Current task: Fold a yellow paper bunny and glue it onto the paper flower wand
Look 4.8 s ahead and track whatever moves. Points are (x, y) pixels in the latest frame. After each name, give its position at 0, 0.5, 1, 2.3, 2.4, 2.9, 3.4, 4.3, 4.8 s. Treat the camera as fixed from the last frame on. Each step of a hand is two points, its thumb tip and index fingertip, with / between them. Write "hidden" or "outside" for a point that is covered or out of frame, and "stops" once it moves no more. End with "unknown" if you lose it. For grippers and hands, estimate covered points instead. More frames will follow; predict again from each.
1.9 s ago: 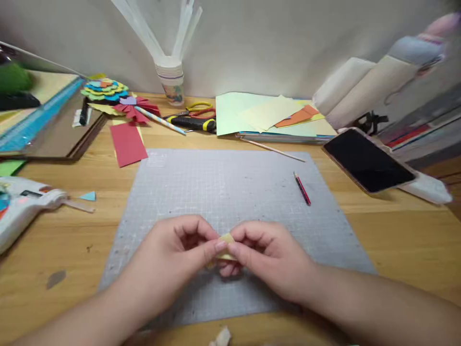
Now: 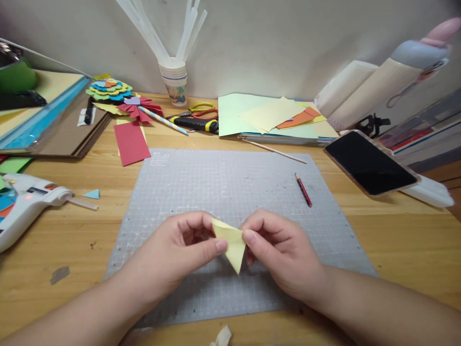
folded yellow paper: (232, 244) (230, 248) (233, 246) (230, 256) (230, 260) (241, 244) (227, 234) (239, 217) (226, 229)
left hand: (235, 243)/(222, 246) (234, 243)/(213, 248) (222, 229)/(214, 238) (229, 249)/(222, 261) (230, 249)/(221, 262) (211, 241)/(206, 251) (223, 238)/(222, 248) (211, 216)/(201, 237) (228, 236)/(215, 257)
right hand: (240, 232)/(243, 247) (238, 238)/(243, 255) (240, 236)/(244, 252) (223, 251)/(233, 258) (224, 251)/(235, 259) (243, 220)/(251, 238) (243, 218)/(234, 239) (240, 227)/(253, 238) (226, 248)/(241, 249)

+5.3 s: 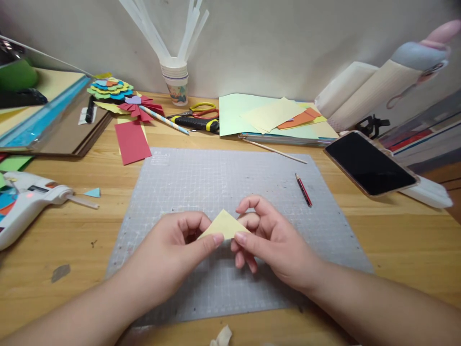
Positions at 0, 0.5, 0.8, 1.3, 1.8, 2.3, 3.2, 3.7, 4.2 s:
folded yellow paper: (225, 225) (231, 213) (227, 224) (224, 229) stops
left hand: (227, 234)/(217, 249) (213, 221)/(211, 217) (217, 228)/(214, 236) (218, 239)/(213, 250) (220, 239)/(218, 243) (218, 239)/(216, 248) (219, 236)/(213, 247) (220, 235)/(215, 244) (217, 233)/(213, 244)
right hand: (234, 230)/(240, 215) (239, 213)/(250, 205) (233, 230)/(237, 220) (234, 238)/(233, 245) (233, 237)/(235, 243) (235, 240)/(233, 245) (235, 236)/(235, 243) (233, 234)/(235, 240) (233, 232)/(235, 238)

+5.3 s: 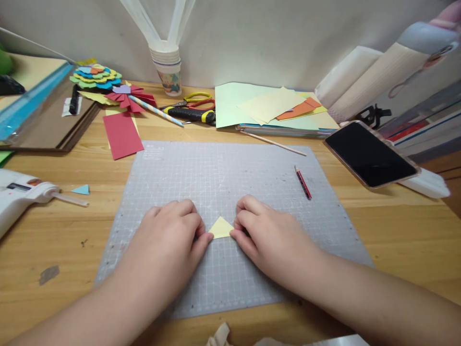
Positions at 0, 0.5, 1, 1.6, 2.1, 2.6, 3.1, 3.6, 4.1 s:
left hand: (207, 232)/(201, 242) (209, 237)/(227, 242) (214, 245)/(224, 249) (205, 254)/(198, 259) (215, 236)/(214, 242) (214, 234)/(212, 240) (218, 233)/(218, 240) (217, 233)/(215, 242) (217, 233)/(212, 240)
right hand: (235, 229)/(239, 233) (246, 226)/(249, 232) (256, 265)/(237, 235) (253, 266)/(236, 234) (247, 242)/(254, 257) (235, 233)/(234, 239) (235, 232)/(235, 235) (231, 232)/(233, 239) (229, 232)/(232, 237)

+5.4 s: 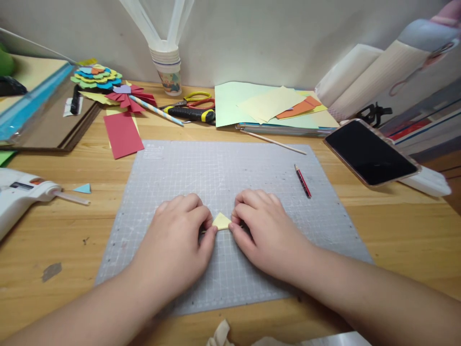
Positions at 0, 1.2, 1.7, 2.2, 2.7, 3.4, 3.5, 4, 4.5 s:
left hand: (213, 223)/(209, 233) (201, 227)/(225, 233) (210, 235)/(217, 239) (218, 239)/(227, 238) (190, 247)/(197, 253) (211, 226)/(210, 231) (212, 226)/(210, 233) (218, 227)/(214, 239) (238, 235)/(224, 236)
right hand: (233, 221)/(234, 227) (233, 220)/(234, 227) (229, 253)/(221, 228) (244, 244)/(241, 241) (244, 247)/(242, 243) (240, 221)/(245, 234) (235, 224)/(239, 229) (226, 218)/(230, 237) (225, 229)/(233, 239)

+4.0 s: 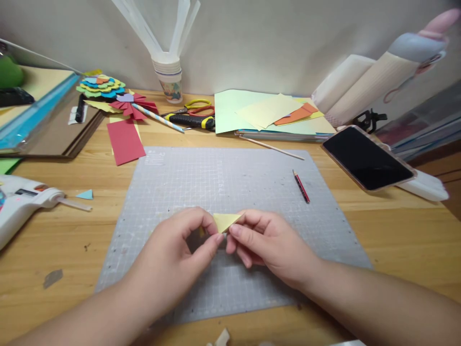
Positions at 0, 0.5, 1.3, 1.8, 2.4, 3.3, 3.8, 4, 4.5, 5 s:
folded yellow paper: (224, 222) (223, 235) (227, 249) (226, 250) (224, 254) (227, 237) (228, 232) (234, 221) (228, 232) (229, 232)
left hand: (218, 234)/(214, 246) (237, 242)/(223, 242) (237, 243)/(226, 247) (237, 256)/(225, 256) (236, 260)/(221, 250) (240, 258)/(234, 263) (237, 250)/(231, 270) (220, 252)/(212, 261) (210, 239)/(231, 247) (210, 242)/(230, 247)
right hand: (225, 224)/(230, 244) (225, 236)/(232, 246) (216, 267)/(232, 264) (221, 272)/(236, 264) (215, 261)/(235, 268) (240, 213)/(249, 227) (229, 231)/(237, 245) (235, 218)/(243, 232) (228, 232)/(236, 251) (230, 231)/(242, 254)

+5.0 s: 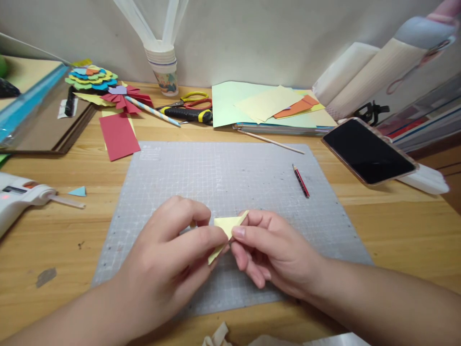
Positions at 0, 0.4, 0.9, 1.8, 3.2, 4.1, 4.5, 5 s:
left hand: (207, 239)/(227, 243) (217, 240)/(227, 250) (210, 242)/(230, 248) (227, 234)/(215, 239) (226, 235)/(209, 243) (226, 232)/(207, 243) (223, 229)/(208, 243) (235, 236)/(219, 235)
right hand: (228, 227)/(240, 250) (223, 238)/(235, 250) (226, 230)/(240, 252) (222, 241)/(233, 253) (217, 250)/(231, 248) (216, 242)/(230, 247) (218, 247)/(233, 249) (222, 250)/(239, 249)

